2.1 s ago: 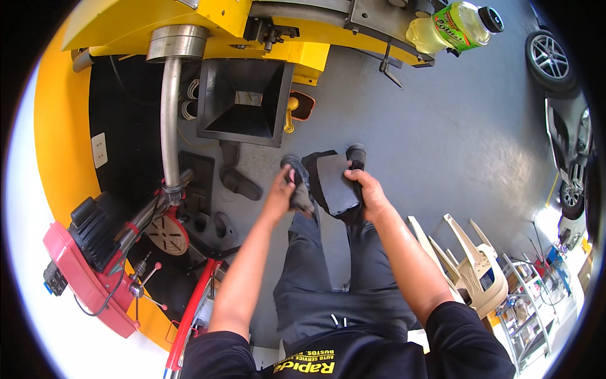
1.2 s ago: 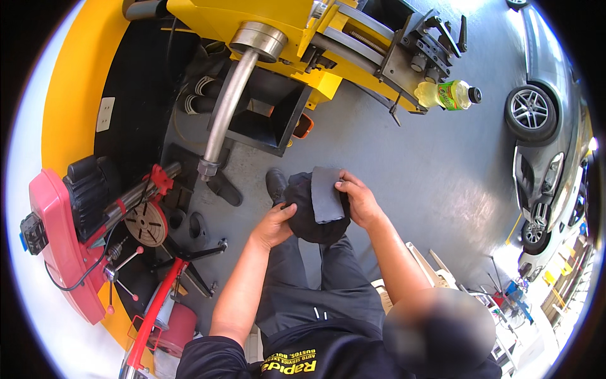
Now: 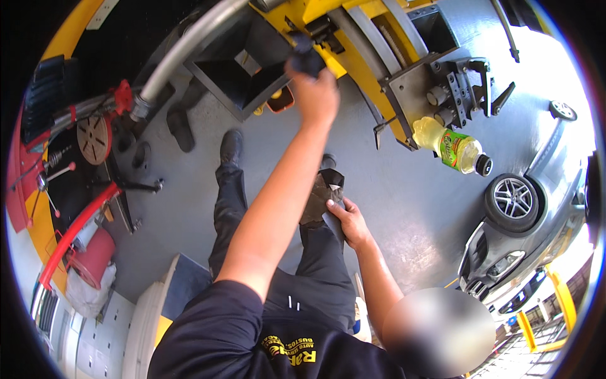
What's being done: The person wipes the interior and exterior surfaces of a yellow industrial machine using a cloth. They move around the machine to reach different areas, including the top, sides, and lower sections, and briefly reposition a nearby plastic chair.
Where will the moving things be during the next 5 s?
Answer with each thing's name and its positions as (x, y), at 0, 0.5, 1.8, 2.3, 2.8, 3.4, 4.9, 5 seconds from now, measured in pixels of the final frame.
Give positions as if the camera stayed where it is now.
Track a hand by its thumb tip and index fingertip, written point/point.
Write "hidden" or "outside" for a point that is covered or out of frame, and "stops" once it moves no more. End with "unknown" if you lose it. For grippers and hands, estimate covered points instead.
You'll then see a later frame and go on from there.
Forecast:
black cloth: (305, 57) (337, 58) (356, 78) (376, 116) (360, 97) (342, 85) (369, 123) (375, 131)
gray sandpaper pieces: (324, 199) (333, 215) (316, 217) (315, 221) (309, 219) (313, 215) (334, 225) (336, 224)
left hand: (327, 69)/(302, 55) (350, 62)/(350, 60) (369, 94)/(360, 92) (376, 111)/(374, 111) (354, 76)/(353, 76) (335, 48)/(347, 52) (366, 117)/(369, 116) (369, 119)/(372, 118)
right hand: (329, 201)/(324, 198) (342, 216)/(336, 216) (327, 217)/(320, 216) (324, 219)/(318, 217) (318, 217)/(313, 215) (324, 216)/(319, 214) (331, 223)/(326, 221) (332, 222)/(327, 220)

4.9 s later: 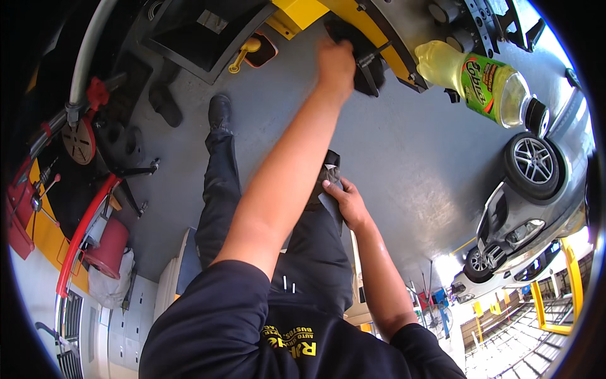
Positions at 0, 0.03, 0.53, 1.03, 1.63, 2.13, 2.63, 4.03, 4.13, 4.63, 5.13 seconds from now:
black cloth: (362, 59) (370, 67) (338, 26) (331, 10) (324, 8) (304, 5) outside outside outside (339, 34) (401, 44)
gray sandpaper pieces: (329, 184) (331, 182) (315, 173) (307, 173) (306, 171) (309, 171) (302, 176) (417, 130) (411, 121) (401, 88) (382, 126)
yellow drink bottle with green label: (481, 85) (481, 85) (481, 85) (481, 85) (481, 85) (481, 85) (481, 85) (481, 85) (479, 87) (416, 1) (463, 99)
left hand: (357, 51)/(361, 50) (361, 54)/(365, 52) (325, 14)/(322, 9) outside outside outside outside (352, 52)/(382, 32) (344, 52)/(365, 43) outside (405, 117)/(448, 59)
right hand: (325, 181)/(320, 179) (326, 180)/(321, 178) (320, 172)/(315, 170) (308, 170)/(306, 172) (314, 169)/(311, 168) (319, 170)/(315, 169) (308, 175)/(305, 173) (420, 117)/(479, 83) (417, 96)/(476, 61) (404, 44)/(430, 23) (389, 91)/(415, 65)

